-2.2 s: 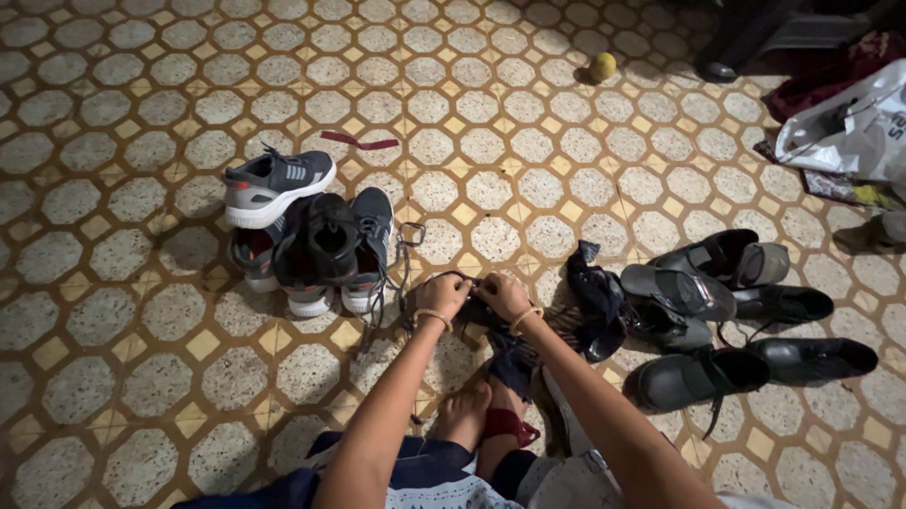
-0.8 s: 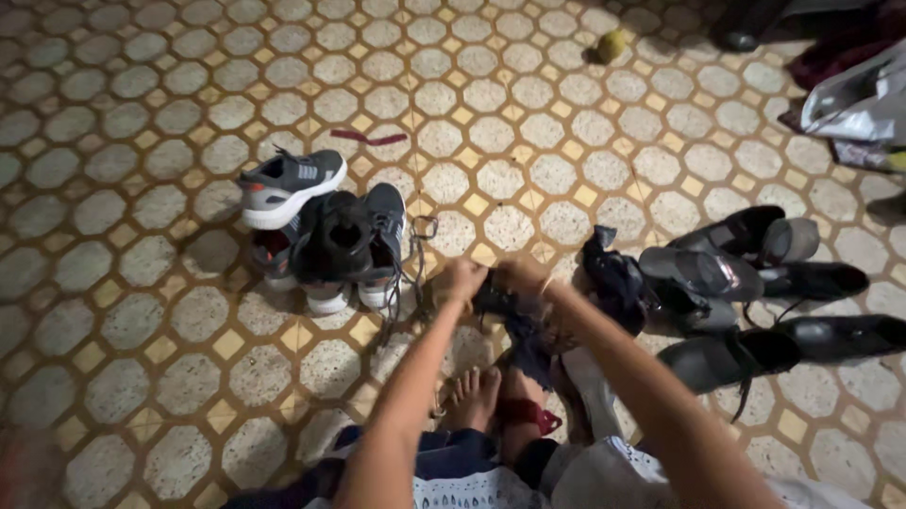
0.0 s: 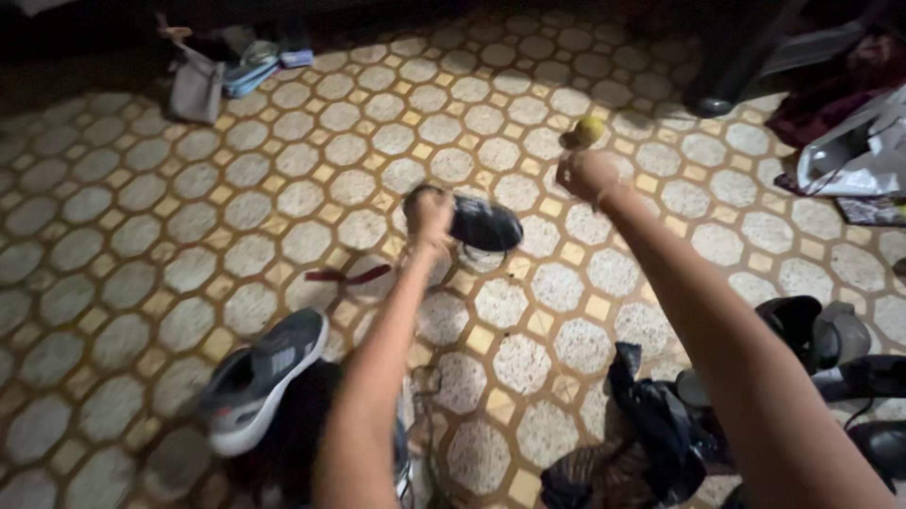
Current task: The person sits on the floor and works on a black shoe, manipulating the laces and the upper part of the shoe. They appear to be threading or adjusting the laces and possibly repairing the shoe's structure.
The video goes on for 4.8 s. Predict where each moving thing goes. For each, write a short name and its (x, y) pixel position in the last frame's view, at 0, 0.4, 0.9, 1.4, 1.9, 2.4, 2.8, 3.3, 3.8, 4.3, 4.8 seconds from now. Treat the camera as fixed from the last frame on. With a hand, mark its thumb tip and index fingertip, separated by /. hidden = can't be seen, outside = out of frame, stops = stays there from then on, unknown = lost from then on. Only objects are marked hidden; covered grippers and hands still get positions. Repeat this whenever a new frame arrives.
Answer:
black lace-up leather shoe: (467, 221) (504, 323) (507, 380) (410, 362) (429, 343) (476, 297) (498, 294) (504, 296) (500, 293) (491, 270) (485, 270)
yellow ball: (589, 130) (589, 130) (711, 129) (789, 128) hidden hidden hidden hidden hidden hidden hidden
left hand: (452, 188)/(446, 200) (512, 291)/(502, 297) (513, 346)/(505, 353) (415, 332)/(408, 342) (428, 301)/(421, 314) (464, 246)/(471, 255) (484, 278)/(484, 279) (491, 285)/(485, 281) (503, 286)/(489, 277) (483, 255)/(477, 259) (466, 246)/(461, 253)
right hand: (562, 175)/(567, 174) (549, 241)/(567, 205) (559, 234)/(575, 224) (719, 251)/(709, 226) (494, 280)/(495, 267) (515, 288)/(520, 282) (492, 325)/(518, 272) (499, 323)/(524, 282) (489, 329)/(522, 275) (487, 302)/(505, 252) (494, 293)/(497, 253)

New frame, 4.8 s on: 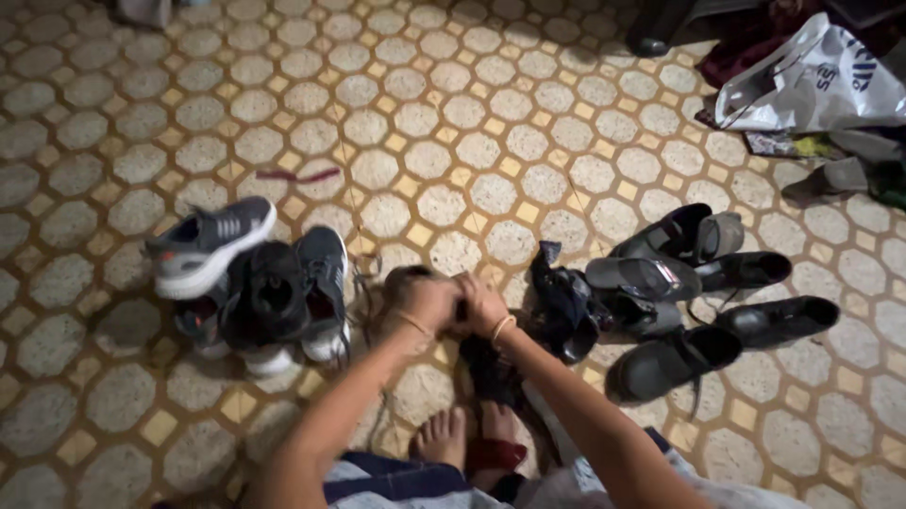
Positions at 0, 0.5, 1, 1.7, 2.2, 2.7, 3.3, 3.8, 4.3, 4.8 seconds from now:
black lace-up leather shoe: (442, 297) (444, 279) (440, 280) (442, 308) (454, 325) (463, 342) (465, 360) (467, 364) (468, 364) (459, 350)
left hand: (420, 274)/(415, 281) (451, 312)/(440, 314) (427, 279)/(422, 266) (424, 301)/(424, 304) (455, 373)/(448, 381) (464, 298)/(444, 298) (460, 294)/(450, 302) (461, 296)/(453, 304) (456, 293)/(451, 306) (467, 285)/(458, 287)
right hand: (454, 320)/(453, 279) (475, 293)/(473, 257) (423, 302)/(416, 301) (413, 359)/(412, 359) (449, 332)/(454, 345) (438, 377)/(439, 382) (446, 424)/(456, 430) (465, 384)/(459, 376) (462, 399)/(462, 396) (446, 430)/(457, 416)

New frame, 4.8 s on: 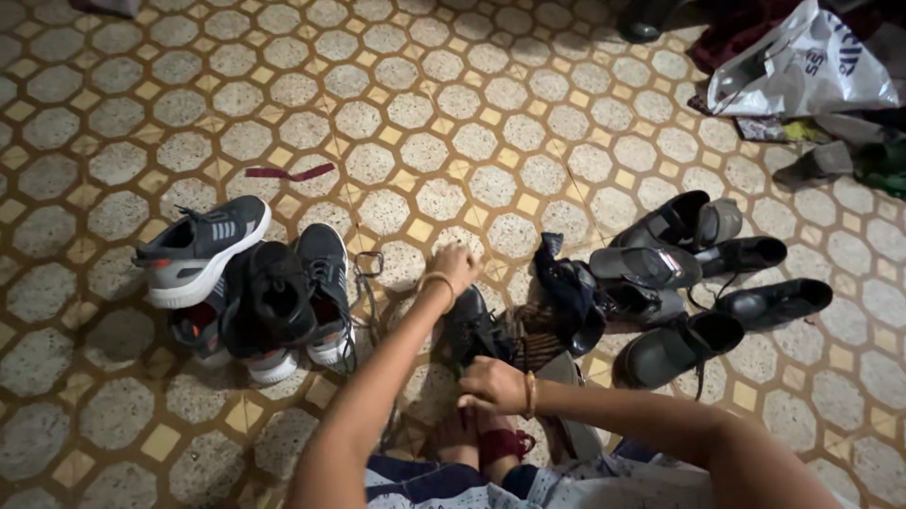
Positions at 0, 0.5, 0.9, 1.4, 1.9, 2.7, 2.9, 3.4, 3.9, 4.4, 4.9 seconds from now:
black lace-up leather shoe: (471, 328) (472, 322) (469, 322) (468, 309) (445, 303) (448, 297) (442, 297) stops
left hand: (477, 263)/(468, 265) (468, 279)/(461, 269) (437, 257)/(432, 249) (446, 308)/(450, 295) (424, 284)/(430, 278) (439, 295)/(434, 302) (441, 296)/(435, 302) (425, 297)/(414, 306) stops
right hand: (463, 407)/(473, 393) (479, 324)/(487, 323) (483, 303)/(484, 303) (486, 296)/(483, 286) (531, 262)/(536, 256) (460, 318)/(461, 268) (453, 307)/(461, 272) (443, 285)/(446, 282) (437, 284)/(438, 283) (441, 323)/(448, 313) (443, 349)/(442, 339)

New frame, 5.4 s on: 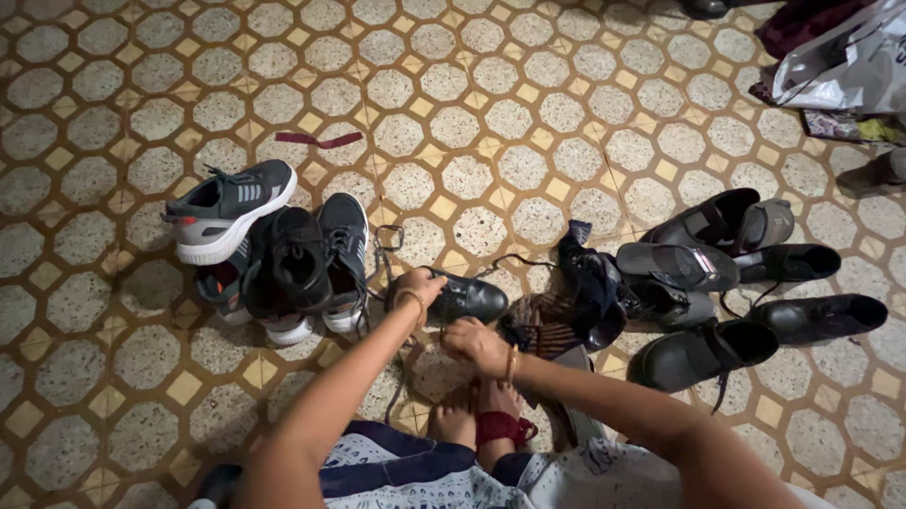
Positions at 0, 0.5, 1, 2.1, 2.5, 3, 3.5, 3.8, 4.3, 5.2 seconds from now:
black lace-up leather shoe: (456, 297) (452, 300) (451, 295) (448, 266) (450, 271) (451, 272) (454, 274) stops
left hand: (446, 277)/(437, 285) (455, 292)/(440, 291) (456, 295)/(441, 290) (451, 275)/(449, 270) (459, 280)/(457, 276) (457, 282)/(454, 277) (459, 284)/(453, 282) (451, 280)/(453, 286) (449, 280)/(444, 276) (459, 286)/(453, 282)
right hand: (454, 358)/(446, 345) (467, 309)/(474, 301) (504, 271)/(501, 268) (520, 251)/(507, 243) (489, 267)/(486, 258) (479, 277)/(478, 270) (473, 281)/(479, 275) (472, 277)/(476, 277) (470, 281)/(470, 280) (488, 246)/(487, 248)

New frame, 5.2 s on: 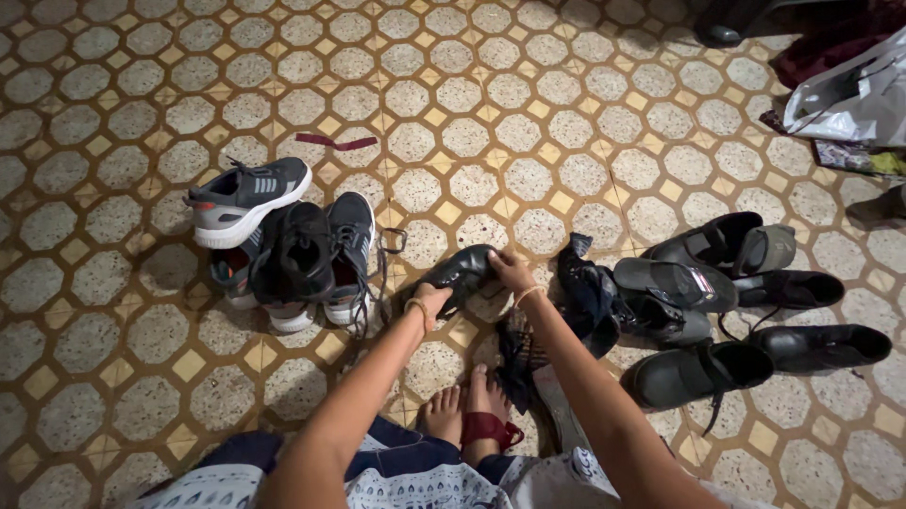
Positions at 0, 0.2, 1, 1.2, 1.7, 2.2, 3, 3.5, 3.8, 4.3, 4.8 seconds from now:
black lace-up leather shoe: (453, 280) (455, 281) (462, 286) (464, 286) (462, 287) (430, 272) (443, 267) (442, 266) (447, 271) (425, 267) (452, 247)
left hand: (455, 287)/(451, 283) (458, 286)/(455, 272) (414, 291)/(413, 290) (426, 263)/(435, 271) (437, 254)/(437, 268) (443, 262)/(446, 279) (435, 268)/(443, 278) (431, 249)/(435, 267) (442, 274)/(429, 270) (428, 238)/(436, 256) (463, 248)/(472, 255)
right hand: (485, 249)/(485, 252) (487, 250)/(486, 251) (498, 254)/(503, 255) (503, 251)/(506, 247) (454, 302)/(473, 272) (454, 271)/(444, 253) (455, 249)/(458, 247) (453, 245)/(460, 244) (463, 262)/(465, 253) (448, 252)/(445, 244) (472, 225)/(467, 234)

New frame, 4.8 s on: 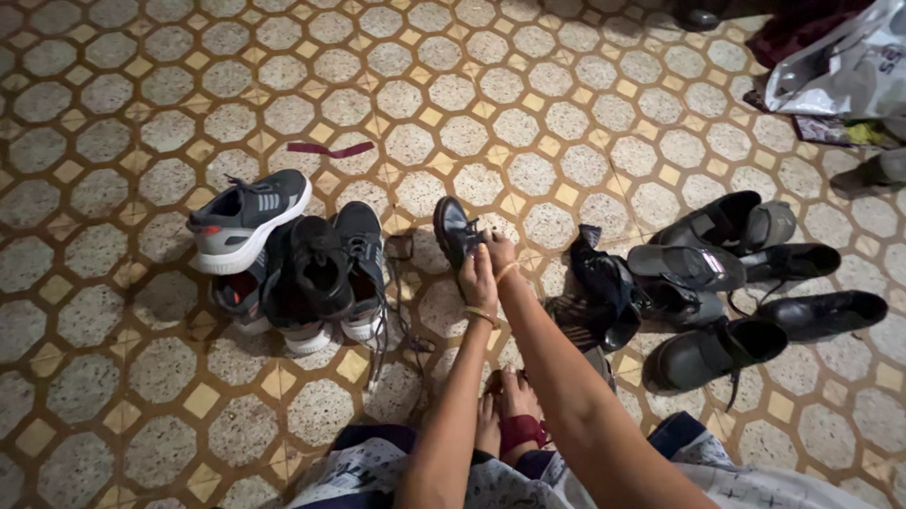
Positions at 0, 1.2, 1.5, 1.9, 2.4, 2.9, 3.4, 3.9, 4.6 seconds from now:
black lace-up leather shoe: (464, 247) (474, 268) (471, 269) (465, 281) (463, 296) stops
left hand: (480, 248)/(487, 254) (492, 275)/(485, 244) (493, 252)/(483, 243) (473, 263)/(482, 259) (461, 295)/(484, 270) (460, 296)/(452, 287) (460, 298)/(448, 291) (455, 284)/(450, 284) (504, 300)/(499, 293)
right hand: (481, 223)/(475, 233) (518, 228)/(505, 238) (489, 248)/(483, 262) (460, 307)/(453, 301) (460, 341)/(468, 337) (455, 340)/(464, 338) (454, 341)/(465, 337) (454, 340)/(465, 338) (454, 345)/(453, 339)

